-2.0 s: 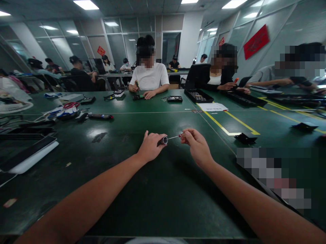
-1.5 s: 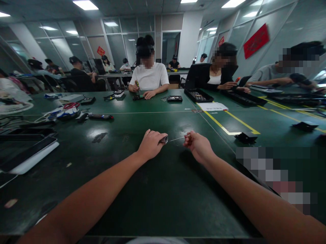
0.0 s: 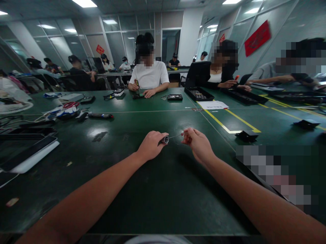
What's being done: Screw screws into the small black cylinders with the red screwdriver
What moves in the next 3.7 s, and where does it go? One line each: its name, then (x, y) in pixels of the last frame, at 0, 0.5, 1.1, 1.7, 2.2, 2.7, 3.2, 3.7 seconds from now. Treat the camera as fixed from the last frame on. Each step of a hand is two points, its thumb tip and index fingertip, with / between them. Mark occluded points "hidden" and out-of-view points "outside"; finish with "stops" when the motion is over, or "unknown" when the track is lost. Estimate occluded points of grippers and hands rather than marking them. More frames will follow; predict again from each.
red-handled screwdriver: (181, 134) (182, 133) (183, 133) (181, 134) (182, 133) (184, 133) (186, 132) (187, 130)
small black cylinder: (164, 140) (162, 139) (162, 139) (162, 139) (162, 139) (161, 138) (153, 127) (163, 133)
left hand: (166, 142)/(168, 135) (165, 142)/(167, 135) (165, 142)/(167, 135) (165, 142)/(167, 135) (164, 142)/(166, 135) (164, 141)/(165, 135) (157, 128)/(156, 123) (164, 137)/(168, 135)

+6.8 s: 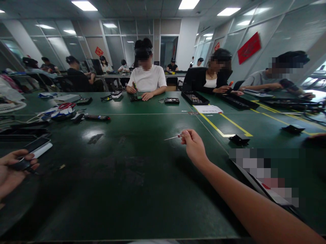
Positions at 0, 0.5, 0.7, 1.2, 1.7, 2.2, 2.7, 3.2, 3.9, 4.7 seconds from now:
red-handled screwdriver: (179, 136) (179, 136) (178, 137) (179, 136) (177, 139) (176, 137) (174, 137) (172, 138) (171, 142) (174, 142)
small black cylinder: hidden hidden hidden (55, 147) (143, 135) (153, 138) (156, 140) (156, 139) (156, 140) (157, 142)
small round silver-rimmed cap: hidden hidden hidden hidden (144, 135) (154, 138) (159, 139) (159, 139) (159, 139) (160, 141)
right hand: (184, 130)/(182, 134) (184, 131)/(181, 134) (184, 131)/(181, 134) (184, 130)/(181, 134) (181, 131)/(179, 138) (180, 132)/(178, 137) (178, 134)/(175, 134) (176, 136)/(173, 136) (174, 139)/(168, 141) (176, 138)/(174, 138)

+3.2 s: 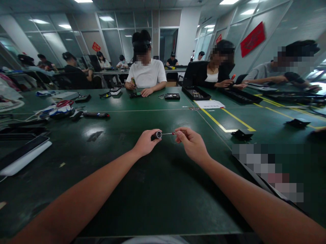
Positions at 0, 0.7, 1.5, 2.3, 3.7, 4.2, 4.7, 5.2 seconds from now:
right hand: (177, 132)/(174, 132) (174, 135)/(169, 137) (177, 134)/(175, 134) (175, 135)/(173, 132) (181, 128)/(179, 130) stops

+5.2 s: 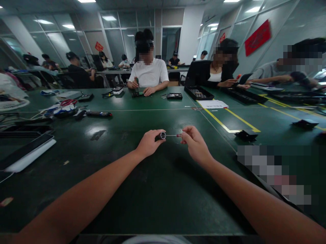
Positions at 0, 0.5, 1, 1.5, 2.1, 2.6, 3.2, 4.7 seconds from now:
right hand: (181, 132)/(182, 131) (189, 126)/(186, 132) (181, 129)/(179, 132) (184, 128)/(181, 130) (188, 126)/(182, 132) (186, 128)/(182, 130) (189, 125)/(187, 130) (187, 128)/(183, 129)

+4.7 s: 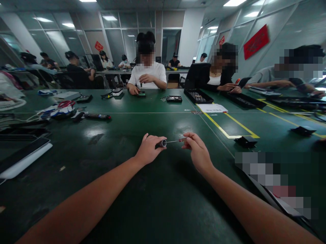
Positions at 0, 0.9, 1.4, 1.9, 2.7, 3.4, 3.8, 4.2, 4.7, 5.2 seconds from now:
red-handled screwdriver: (179, 140) (183, 140) (181, 139) (180, 139) (179, 142) (179, 143) (179, 145) (178, 141) (183, 141) (189, 136)
small round silver-rimmed cap: (164, 143) (164, 143) (165, 143) (164, 142) (164, 144) (164, 144) (164, 144) (163, 145) (170, 161) (170, 161)
right hand: (187, 135)/(183, 136) (189, 133)/(188, 139) (187, 134)/(184, 136) (186, 135)/(183, 137) (185, 139)/(180, 139) (183, 140)/(181, 139) (184, 139)/(183, 144) (183, 138)/(181, 139) (188, 133)/(186, 139) (199, 129)/(194, 133)

